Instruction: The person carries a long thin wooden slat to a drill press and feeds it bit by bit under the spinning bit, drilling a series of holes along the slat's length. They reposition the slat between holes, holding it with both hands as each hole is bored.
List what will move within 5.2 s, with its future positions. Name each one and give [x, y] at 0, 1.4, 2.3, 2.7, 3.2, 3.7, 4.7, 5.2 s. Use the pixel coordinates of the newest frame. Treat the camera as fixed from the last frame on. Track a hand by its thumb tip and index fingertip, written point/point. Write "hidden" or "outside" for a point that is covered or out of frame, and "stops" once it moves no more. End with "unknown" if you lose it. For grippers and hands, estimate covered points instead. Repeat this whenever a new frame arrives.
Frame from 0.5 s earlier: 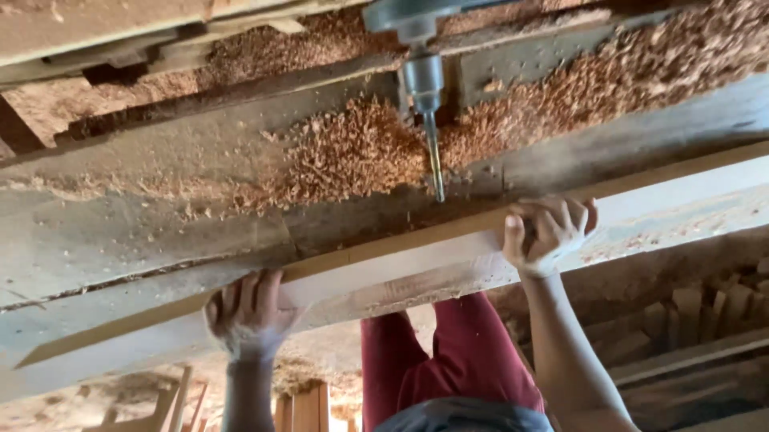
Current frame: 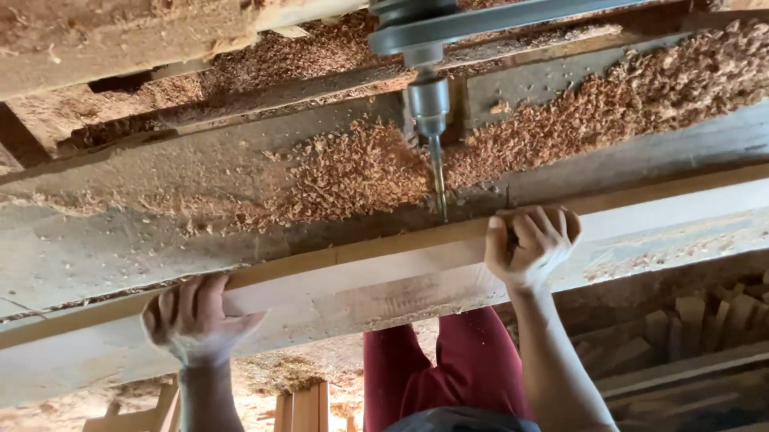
long wooden slat: [390, 260] [386, 232] [394, 225] [393, 223] [382, 210] [382, 227] [407, 262] [402, 264]
left hand: [266, 304]/[217, 281] [318, 263]/[274, 237] [319, 260]/[273, 238] [319, 259]/[270, 239] [315, 242]/[265, 220] [306, 247]/[271, 238] [337, 299]/[288, 270] [339, 303]/[289, 267]
right hand: [502, 211]/[500, 228] [507, 178]/[511, 220] [515, 183]/[503, 206] [516, 184]/[501, 204] [512, 159]/[500, 168] [486, 187]/[494, 183] [505, 213]/[533, 225] [457, 285]/[482, 225]

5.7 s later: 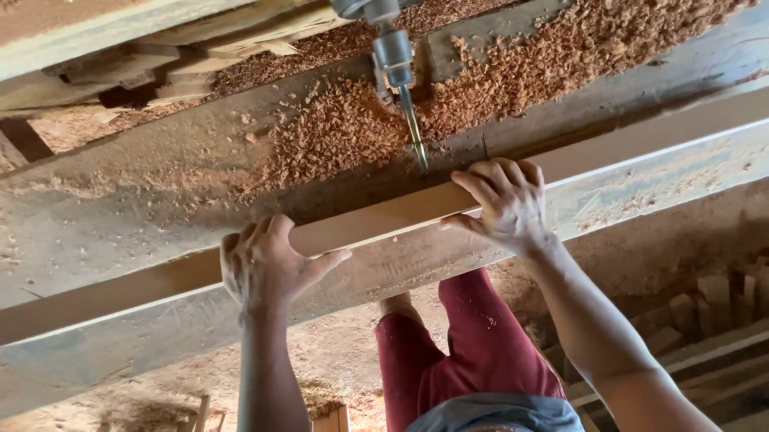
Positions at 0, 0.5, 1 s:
right hand: [442, 216]/[456, 175] [457, 216]/[456, 184] [458, 207]/[464, 182]

